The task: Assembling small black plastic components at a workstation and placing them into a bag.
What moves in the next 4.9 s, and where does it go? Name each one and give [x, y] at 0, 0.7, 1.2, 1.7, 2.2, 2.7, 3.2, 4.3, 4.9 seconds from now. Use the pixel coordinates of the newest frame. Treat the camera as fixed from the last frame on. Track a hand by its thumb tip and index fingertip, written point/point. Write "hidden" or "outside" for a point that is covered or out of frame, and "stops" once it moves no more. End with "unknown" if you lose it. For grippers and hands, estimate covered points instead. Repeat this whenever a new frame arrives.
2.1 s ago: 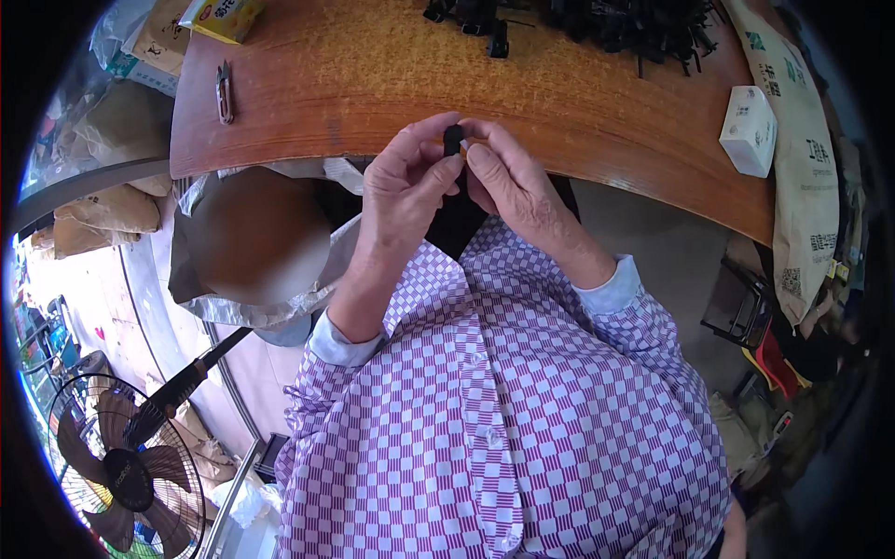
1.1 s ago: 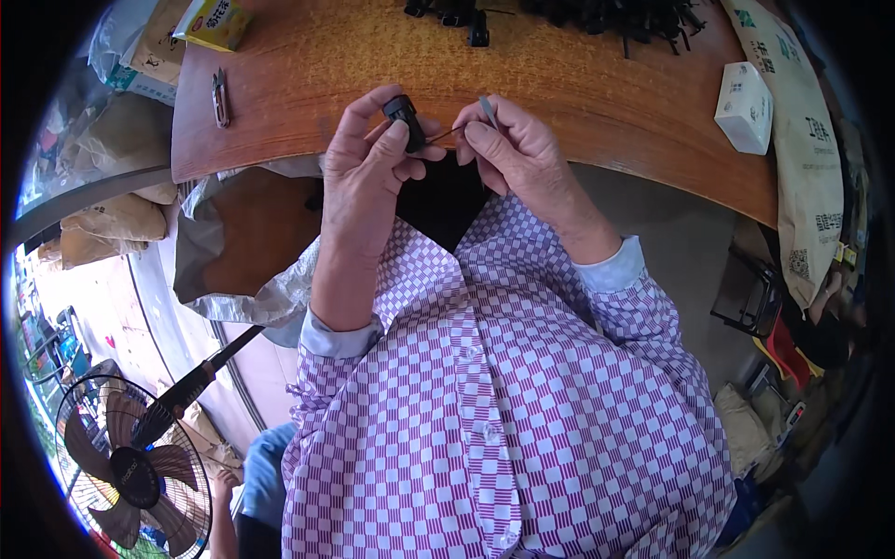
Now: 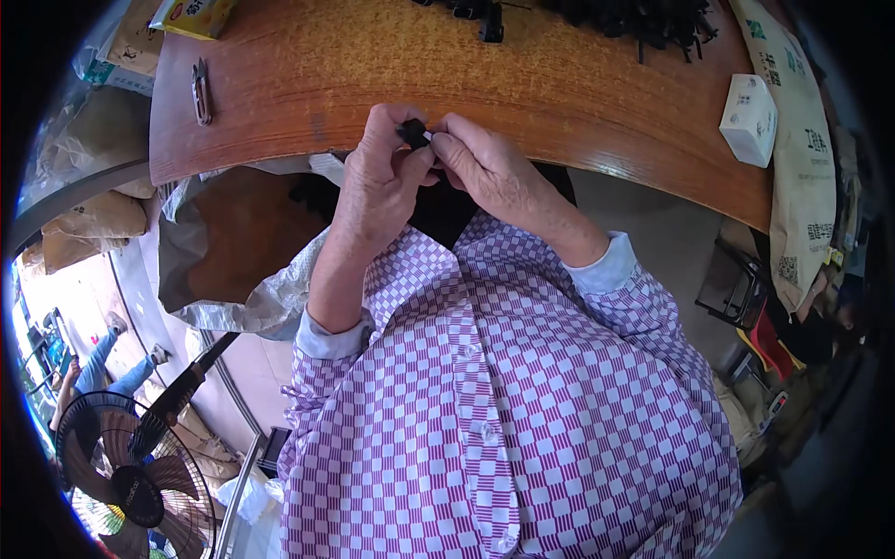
slim metal tweezers: [429, 137] [513, 11] [489, 160] [484, 154] [443, 143] [484, 110] [506, 120] hidden [574, 2]
small black plastic component: [491, 24] [509, 22] [477, 160] [452, 153] [429, 141] [415, 129] [477, 161] [278, 176] hidden
left hand: [428, 150]/[421, 119] [268, 192]/[250, 173] [468, 137]/[490, 123] [457, 162]/[458, 129] [437, 155]/[433, 130] [413, 128]/[422, 97] [464, 164]/[482, 123] [293, 184]/[285, 156] [475, 86]/[466, 21]
right hand: [436, 142]/[436, 151] [487, 33]/[522, 19] [501, 158]/[494, 139] [481, 167]/[478, 134] [449, 151]/[444, 151] [476, 119]/[459, 115] [489, 144]/[471, 150] [441, 95]/[445, 63] [548, 9]/[541, 15]

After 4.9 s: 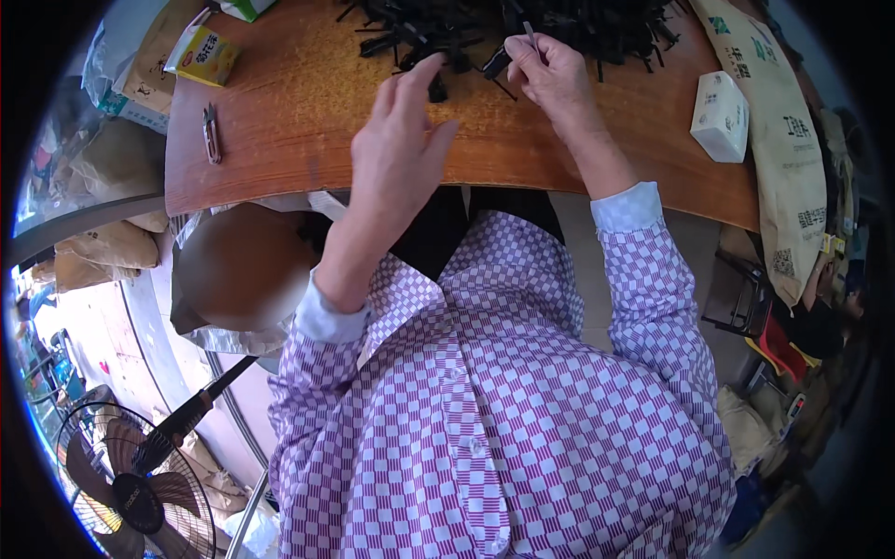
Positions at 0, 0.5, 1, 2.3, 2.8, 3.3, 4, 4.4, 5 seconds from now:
slim metal tweezers: [530, 34] [521, 80] [450, 128] [442, 128] [484, 120] [468, 126] [400, 138] [442, 114] [501, 87]
small black plastic component: [496, 61] [494, 110] [430, 128] [433, 128] [414, 128] [439, 156] [396, 138] [271, 208] hidden
small black plastic component: [436, 88] [436, 88] [436, 88] [436, 88] [436, 88] [436, 88] [436, 88] [435, 85] [467, 94]
left hand: [444, 124]/[430, 66] [492, 134]/[498, 72] [449, 148]/[436, 108] [434, 142]/[428, 114] [402, 129]/[412, 92] [438, 172]/[450, 130] [401, 157]/[394, 115] [281, 212]/[270, 186] [396, 145]/[417, 144]
right hand: [506, 44]/[503, 51] [495, 85]/[500, 105] [459, 129]/[449, 140] [445, 138]/[440, 143] [464, 133]/[444, 119] [444, 156]/[432, 141] [404, 142]/[387, 141] [411, 123]/[447, 99] [481, 99]/[476, 96]

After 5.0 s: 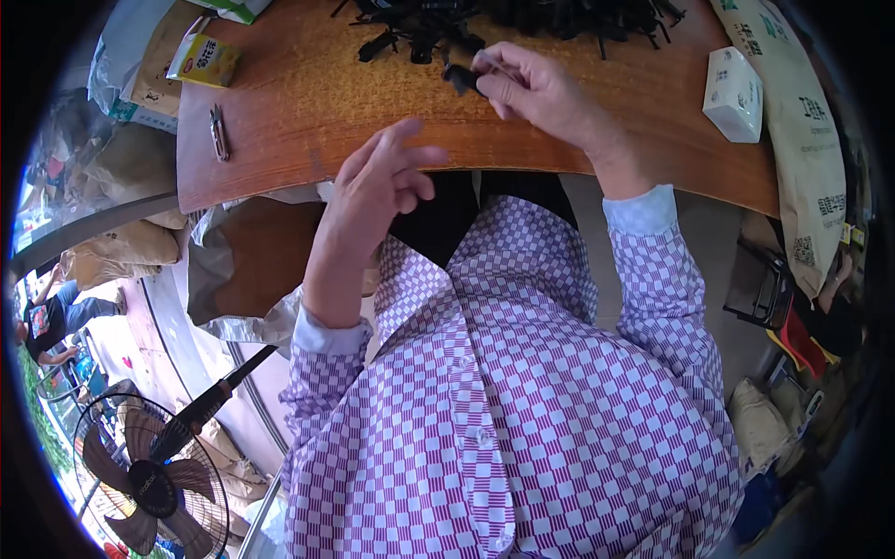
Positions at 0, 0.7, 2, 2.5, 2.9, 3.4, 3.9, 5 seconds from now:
slim metal tweezers: [499, 68] hidden [456, 122] [467, 130] [436, 140] [401, 153] [389, 152] [449, 170]
small black plastic component: [463, 78] [420, 195] [386, 133] [445, 170] [416, 154] [394, 147] [385, 147] hidden
small black plastic component: hidden [465, 42] [465, 42] [465, 42] [465, 42] [465, 42] [465, 42] [487, 124]
left hand: [395, 134]/[419, 131] [396, 184]/[428, 143] [403, 141]/[395, 104] [432, 162]/[450, 128] [416, 169]/[417, 129] [399, 165]/[395, 130] [388, 164]/[383, 130] [443, 170]/[444, 104]
right hand: [479, 82]/[475, 80] [438, 193]/[409, 171] [453, 130]/[440, 133] [454, 152]/[438, 154] [440, 144]/[419, 141] [408, 152]/[390, 149] [398, 153]/[377, 151] [510, 123]/[516, 108]

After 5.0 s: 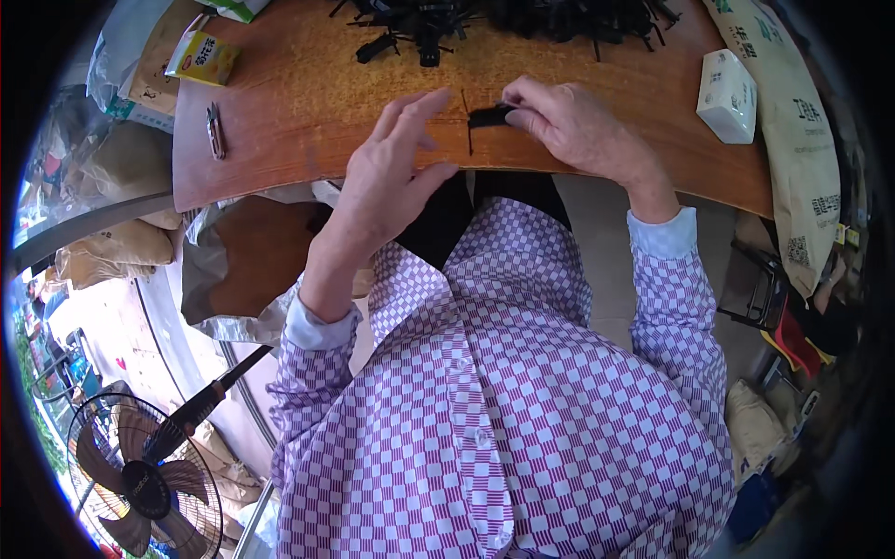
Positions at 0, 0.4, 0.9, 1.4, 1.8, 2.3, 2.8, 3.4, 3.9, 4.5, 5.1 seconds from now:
slim metal tweezers: [449, 163] [470, 170] [444, 157] [418, 184] [417, 182] [456, 210] [458, 183] [459, 185] [420, 193] [434, 82] outside
small black plastic component: [489, 116] [454, 200] [424, 196] [393, 192] [407, 202] [414, 191] [392, 219] [431, 224] [402, 202] [308, 204] hidden
left hand: [444, 164]/[445, 96] [458, 229]/[462, 163] [445, 207]/[435, 183] [422, 195]/[409, 152] [422, 197]/[414, 156] [425, 186]/[410, 138] [386, 200]/[392, 159] [453, 221]/[445, 171] [422, 201]/[412, 177] [326, 201]/[308, 183] [382, 82]/[324, 39]
right hand: [512, 117]/[517, 102] [479, 187]/[496, 172] [438, 178]/[444, 179] [423, 184]/[406, 163] [421, 191]/[408, 165] [468, 183]/[442, 164] [449, 202]/[436, 191] [444, 205]/[443, 208] [428, 199]/[424, 202] [368, 128]/[384, 114] [433, 12]/[449, 25]

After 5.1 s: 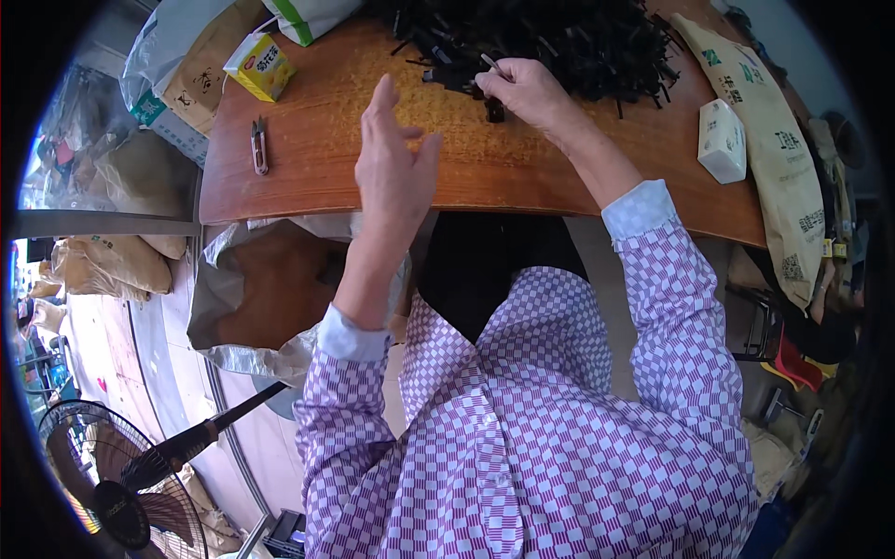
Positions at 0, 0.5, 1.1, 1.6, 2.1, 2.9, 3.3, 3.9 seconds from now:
slim metal tweezers: [492, 64] [506, 84] [476, 77] [476, 89] [514, 76] [502, 93] [474, 103] [513, 62]
small black plastic component: [477, 88] [483, 90] [461, 77] [459, 92] [461, 96] [478, 116] [470, 102] [322, 185]
left hand: [432, 136]/[387, 84] [481, 107]/[472, 60] [474, 92]/[462, 66] [471, 105]/[462, 78] [445, 84]/[453, 60] [482, 127]/[490, 95] [469, 117]/[470, 90] [327, 200]/[328, 167]
right hand: [477, 78]/[489, 92] [490, 91]/[493, 112] [487, 81]/[480, 90] [478, 101]/[474, 101] [505, 85]/[488, 87] [481, 103]/[471, 107] [488, 98]/[463, 101] [494, 70]/[495, 67]

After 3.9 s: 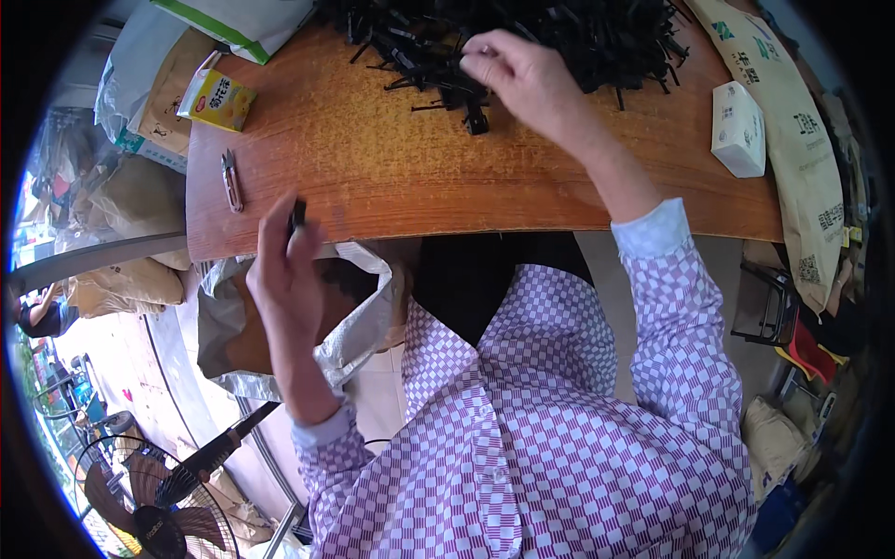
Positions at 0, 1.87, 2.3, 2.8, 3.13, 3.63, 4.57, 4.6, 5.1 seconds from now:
slim metal tweezers: [485, 50] [488, 84] [462, 121] [443, 119] [439, 134] [459, 128] [422, 157] [422, 155] [465, 137]
small black plastic component: hidden [449, 113] [440, 116] [439, 116] [428, 144] [389, 160] [406, 153] [406, 152] [359, 200]
left hand: [304, 234]/[298, 200] [462, 146]/[451, 89] [442, 138]/[435, 102] [437, 136]/[433, 100] [428, 152]/[428, 116] [373, 170]/[374, 127] [426, 170]/[414, 141] [425, 170]/[413, 142] [374, 202]/[358, 186]
right hand: [464, 64]/[467, 57] [455, 110]/[446, 102] [472, 105]/[444, 108] [449, 119]/[426, 107] [443, 130]/[422, 126] [433, 151]/[423, 142] [431, 163]/[427, 167] [430, 162]/[426, 165] [400, 183]/[395, 170]

